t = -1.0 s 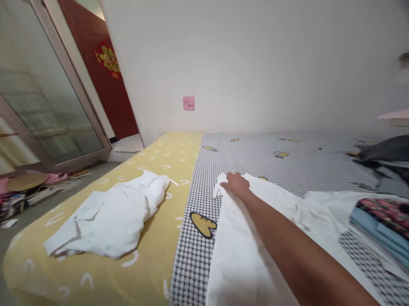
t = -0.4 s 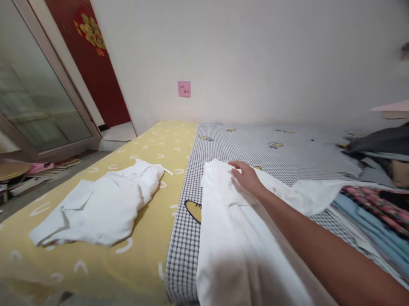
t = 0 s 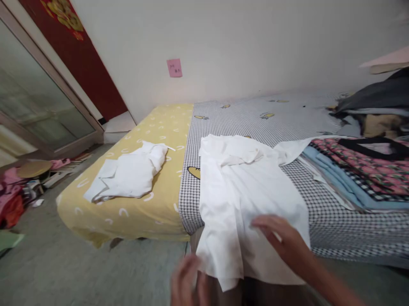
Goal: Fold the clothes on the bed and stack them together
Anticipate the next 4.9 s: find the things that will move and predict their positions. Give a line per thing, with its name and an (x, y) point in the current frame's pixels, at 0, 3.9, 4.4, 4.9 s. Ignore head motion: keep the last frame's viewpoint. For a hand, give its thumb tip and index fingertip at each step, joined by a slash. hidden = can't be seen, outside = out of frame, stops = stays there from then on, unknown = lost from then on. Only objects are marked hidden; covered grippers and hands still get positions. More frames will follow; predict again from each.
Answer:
white long-sleeved shirt: (246, 196) (234, 176) (231, 175) (239, 196)
right hand: (259, 227)/(250, 223) (322, 123)/(318, 126) (223, 126)/(214, 126) (307, 210)/(301, 202)

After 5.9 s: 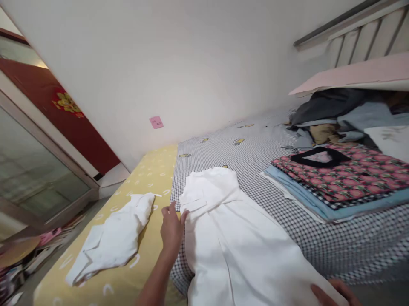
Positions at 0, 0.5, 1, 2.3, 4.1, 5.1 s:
white long-sleeved shirt: (230, 242) (216, 227) (212, 221) (222, 249) (215, 214) (210, 211)
left hand: (182, 211)/(175, 206) (172, 160)/(173, 166) (167, 161)/(166, 168) outside/(187, 294) unknown

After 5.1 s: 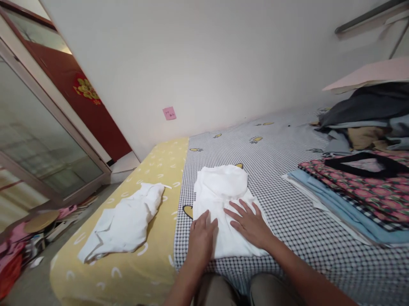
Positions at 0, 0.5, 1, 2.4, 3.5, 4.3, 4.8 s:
left hand: (206, 229)/(215, 221) (204, 223)/(206, 227) (211, 212)/(212, 212) (220, 228)/(213, 203) (222, 205)/(206, 190) (206, 217)/(217, 211) (209, 223)/(218, 214)
right hand: (231, 222)/(224, 211) (231, 221)/(224, 211) (231, 220)/(224, 207) (235, 215)/(231, 208) (233, 215)/(231, 209) (233, 215)/(230, 209) (236, 211)/(233, 198)

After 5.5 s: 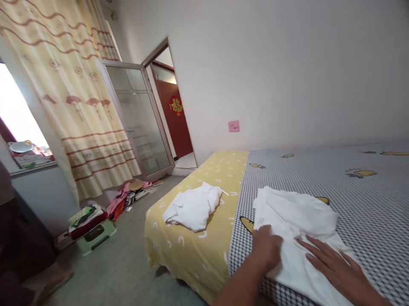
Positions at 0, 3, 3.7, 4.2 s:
white long-sleeved shirt: (300, 238) (281, 245) (284, 252) (284, 248)
left hand: (277, 247)/(279, 237) (303, 296)/(310, 266) (258, 257)/(258, 250) (255, 265)/(245, 243)

